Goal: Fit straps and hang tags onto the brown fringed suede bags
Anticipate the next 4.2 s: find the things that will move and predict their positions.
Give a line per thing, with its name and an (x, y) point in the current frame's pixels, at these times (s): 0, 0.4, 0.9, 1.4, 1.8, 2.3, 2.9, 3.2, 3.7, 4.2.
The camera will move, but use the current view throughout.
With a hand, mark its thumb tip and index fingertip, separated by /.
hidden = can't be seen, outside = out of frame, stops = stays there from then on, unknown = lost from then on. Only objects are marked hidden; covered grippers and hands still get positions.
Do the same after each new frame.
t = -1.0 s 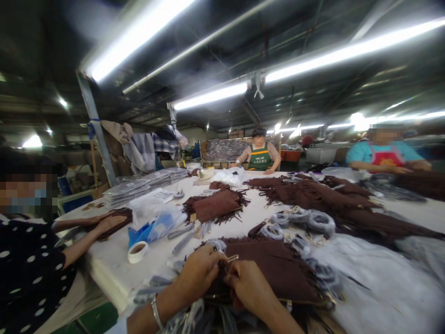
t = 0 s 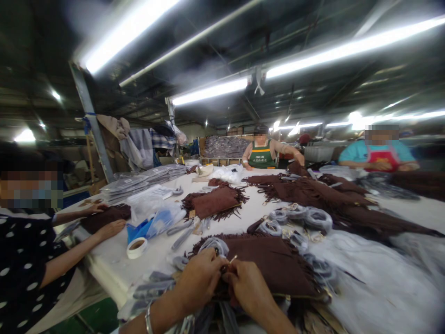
coiled plastic-wrapped strap: (213, 248) (214, 249) (214, 246) (222, 251) stops
left hand: (218, 269)/(228, 267) (222, 265)/(226, 271) (217, 264)/(223, 268) (224, 263)/(229, 269) (225, 268)/(231, 259) (229, 273)/(232, 270) (230, 274)/(234, 275) (227, 272)/(232, 274) (227, 274)/(230, 279) (228, 274)/(228, 281)
right hand: (230, 275)/(226, 284) (231, 279)/(227, 286) (227, 284)/(228, 286) (236, 278)/(233, 284) (238, 269)/(235, 276) (238, 271)/(234, 278) (234, 274)/(239, 275) (231, 272)/(238, 275) stops

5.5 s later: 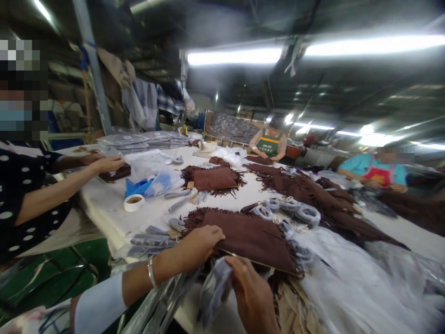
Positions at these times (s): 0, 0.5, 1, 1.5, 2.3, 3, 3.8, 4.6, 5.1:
brown fringed suede bag: (245, 239) (244, 232) (243, 233) (244, 231) (232, 232) (231, 236) (233, 233) (230, 231) (220, 178)
coiled plastic-wrapped strap: (216, 286) (222, 264) (221, 261) (226, 257) hidden hidden hidden hidden hidden
left hand: (214, 247)/(227, 242) (214, 232)/(222, 232) (215, 234)/(223, 235) (210, 232)/(220, 231) (213, 245)/(224, 247) (266, 252)/(277, 252) (289, 269)/(275, 246) (223, 255)/(224, 225) (210, 182)/(219, 175)
right hand: (236, 274)/(226, 259) (239, 252)/(233, 254) (237, 253)/(233, 249) (234, 275)/(241, 253) (259, 254)/(255, 252) (270, 265)/(269, 274) (263, 271)/(258, 284) (246, 236)/(236, 225) (233, 182)/(230, 179)

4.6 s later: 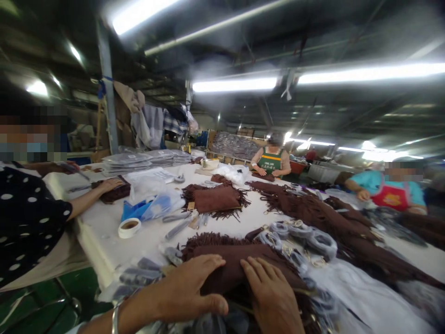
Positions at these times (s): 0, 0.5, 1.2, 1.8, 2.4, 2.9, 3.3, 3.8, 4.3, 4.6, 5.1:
brown fringed suede bag: (233, 266) (222, 201) (222, 216) stops
brown fringed suede bag: hidden (234, 266) (240, 268) (250, 281) (250, 278) (250, 269) (252, 273) (244, 270) (239, 277) stops
coiled plastic-wrapped strap: hidden hidden hidden hidden hidden hidden (337, 309) (337, 309) (322, 295) (345, 274) (347, 243)
left hand: (225, 309)/(226, 262) (211, 206)/(221, 199) (194, 292)/(206, 271) (194, 301)/(217, 289) (220, 315)/(238, 289) (239, 289)/(233, 292) (231, 288)/(239, 289) (225, 285)/(239, 282) (218, 288)/(238, 283) (219, 289)/(238, 284) (226, 291)/(239, 285)
right hand: (252, 277)/(241, 262) (236, 207)/(232, 203) (261, 292)/(258, 286) (216, 326)/(213, 333) (287, 332)/(292, 321) (270, 291)/(266, 293) outside outside (351, 323)/(326, 304) (360, 306)/(351, 293) (364, 270)/(359, 260)

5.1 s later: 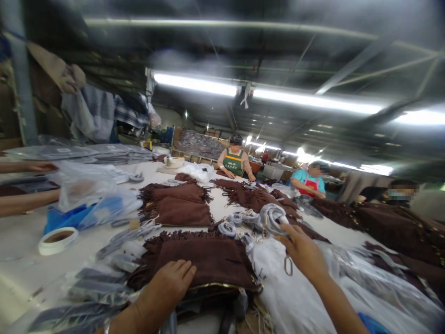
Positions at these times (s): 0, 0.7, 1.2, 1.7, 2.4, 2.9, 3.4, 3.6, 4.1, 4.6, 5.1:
brown fringed suede bag: (198, 260) (198, 260) (198, 260) (198, 260) (198, 260) (198, 260) (198, 260) (198, 260) (206, 260) (211, 254) (213, 258)
coiled plastic-wrapped strap: (273, 219) (202, 242) (207, 243) stops
brown hang tag with string: hidden hidden hidden hidden (272, 300) (264, 269) (214, 267) (213, 273) hidden hidden hidden
left hand: (183, 279)/(196, 270) (176, 285)/(193, 267) (172, 281)/(196, 260) (180, 293)/(203, 277) (280, 318)/(278, 304) unknown
right hand: (281, 235)/(279, 229) (212, 248)/(207, 247) (201, 254)/(204, 251) (281, 254)/(290, 248) (279, 278)/(270, 268) (262, 248)/(262, 251) (217, 262)/(216, 265) (216, 274)/(215, 277) (208, 281)/(204, 286) (199, 269)/(193, 273) (195, 273)/(190, 278)

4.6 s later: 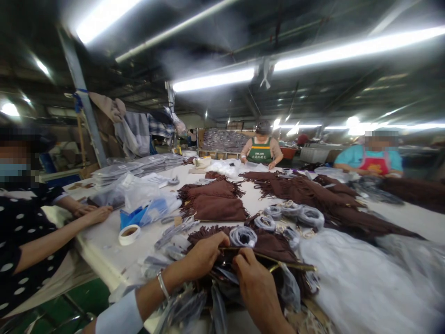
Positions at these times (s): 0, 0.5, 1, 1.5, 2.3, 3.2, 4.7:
left hand: (215, 255)/(228, 250) (214, 262)/(226, 260) (214, 267)/(225, 262) (213, 266)/(225, 260) (211, 269)/(223, 260) (215, 262)/(223, 261) (206, 271)/(221, 265)
right hand: (240, 265)/(235, 268) (237, 269)/(232, 273) (235, 270)/(230, 273) (231, 269)/(227, 270) (230, 266)/(226, 267) (240, 270)/(240, 274) (237, 269)/(235, 276)

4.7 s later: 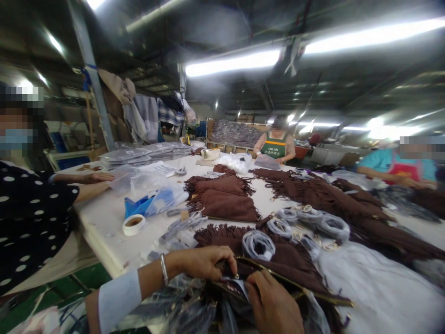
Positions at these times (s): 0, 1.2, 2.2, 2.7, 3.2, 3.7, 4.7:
brown fringed suede bag: (270, 263) (271, 267) (280, 268) (284, 258) (279, 275) stops
coiled plastic-wrapped strap: (259, 246) (259, 246) (259, 246) (259, 246) (259, 247) (259, 242) (225, 261)
brown hang tag with string: hidden hidden (255, 267) (252, 270) (249, 273) (249, 293) (253, 279)
left hand: (217, 281)/(235, 277) (226, 279)/(240, 288) (255, 269)/(256, 270) (262, 267)/(261, 259) (253, 249)/(261, 244) (246, 250)/(255, 253) (229, 277)/(238, 263)
right hand: (253, 282)/(249, 290) (250, 284)/(243, 289) (262, 264)/(249, 261) unknown

